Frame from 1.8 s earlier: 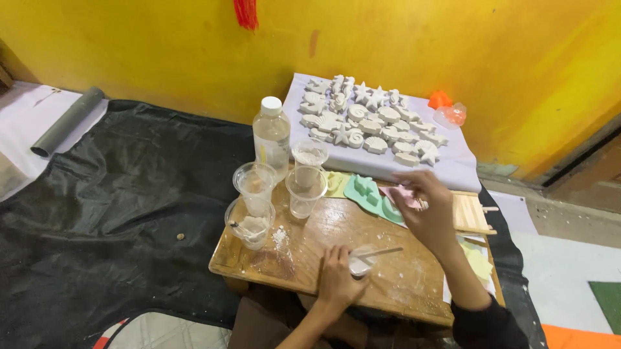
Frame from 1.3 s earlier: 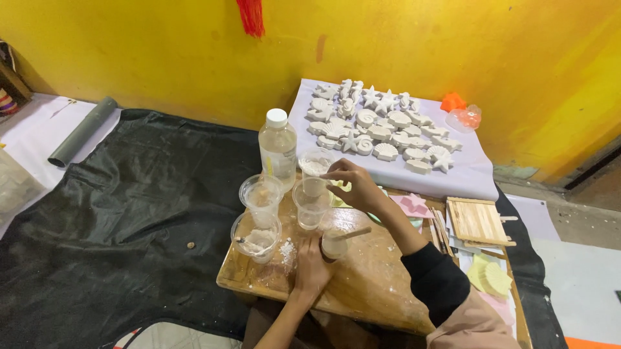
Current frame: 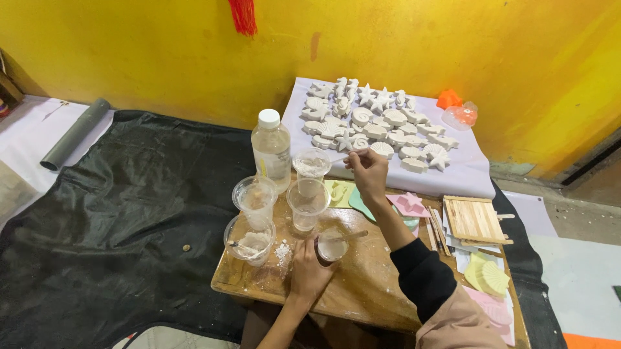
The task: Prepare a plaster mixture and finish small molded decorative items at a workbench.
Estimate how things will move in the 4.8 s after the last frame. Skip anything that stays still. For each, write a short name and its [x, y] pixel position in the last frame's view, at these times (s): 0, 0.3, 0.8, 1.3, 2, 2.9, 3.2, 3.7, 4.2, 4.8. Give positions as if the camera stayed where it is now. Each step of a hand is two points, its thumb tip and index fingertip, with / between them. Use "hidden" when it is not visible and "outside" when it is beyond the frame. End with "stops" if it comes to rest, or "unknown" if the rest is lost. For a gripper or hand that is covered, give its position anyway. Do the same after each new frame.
small plastic mixing cup: [331, 247] [331, 247] [331, 245] [333, 251] [337, 254] [336, 254] [336, 254] [342, 262] [366, 276] [365, 279]
wooden stirring stick: [348, 237] [347, 237] [347, 235] [350, 239] [354, 242] [353, 241] [353, 243] [368, 256] [380, 272] [383, 277]
small plastic spoon: [337, 161] [339, 158] [347, 162] [372, 190] [398, 271] [375, 171] [318, 167] hidden hidden hidden
left hand: [346, 260]/[318, 234] [347, 260]/[318, 234] [345, 257]/[318, 234] [348, 265]/[323, 234] [352, 274]/[326, 234] [349, 269]/[326, 232] [347, 272]/[327, 237] [355, 281]/[338, 241] [370, 297]/[361, 259] [374, 298]/[360, 269]
right hand: [350, 152]/[348, 157] [358, 152]/[355, 151] [360, 157]/[357, 156] [394, 187]/[394, 191] [388, 259]/[382, 257] [381, 168]/[378, 169] [328, 169]/[316, 163] [373, 267]/[375, 235] [388, 271]/[381, 268] [400, 271]/[389, 274]

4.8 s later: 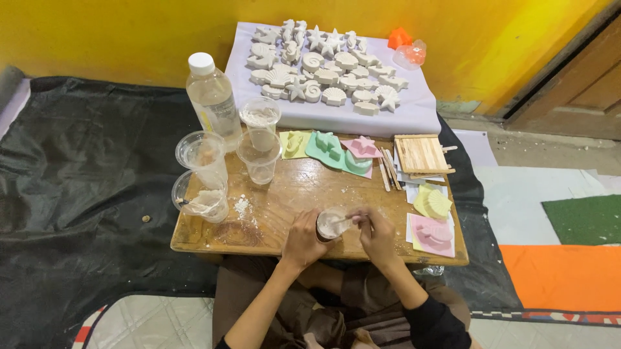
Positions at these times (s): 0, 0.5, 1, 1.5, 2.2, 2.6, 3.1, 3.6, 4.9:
wooden stirring stick: [347, 220] [343, 220] [340, 224] [342, 232] [341, 223] [341, 219] [340, 224] [341, 231] [342, 220]
right hand: [362, 213]/[352, 217] [357, 211]/[347, 217] [350, 213]/[340, 220] [346, 224]/[338, 228] [345, 214]/[336, 221] [345, 212]/[336, 221] [342, 216]/[334, 222] [346, 222]/[337, 230] [358, 205]/[351, 213]

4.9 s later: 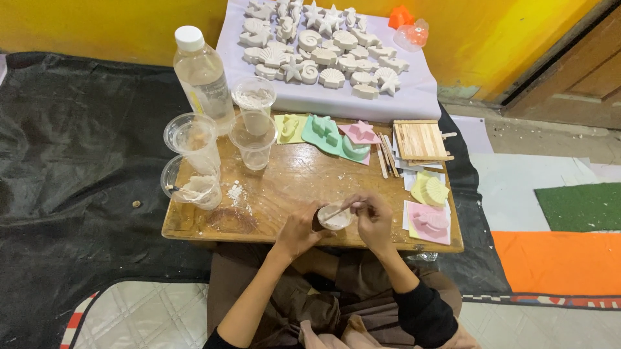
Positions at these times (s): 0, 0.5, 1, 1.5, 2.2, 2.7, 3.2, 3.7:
wooden stirring stick: [341, 210] [339, 213] [345, 215] [350, 214] [341, 221] [341, 223] [346, 222] [340, 212]
right hand: [357, 195]/[350, 204] [354, 201]/[350, 201] [362, 202]/[357, 195] [368, 203]/[365, 196] [348, 211]/[343, 203] [345, 214]/[339, 205] [362, 211]/[355, 203] [345, 211]/[340, 210]

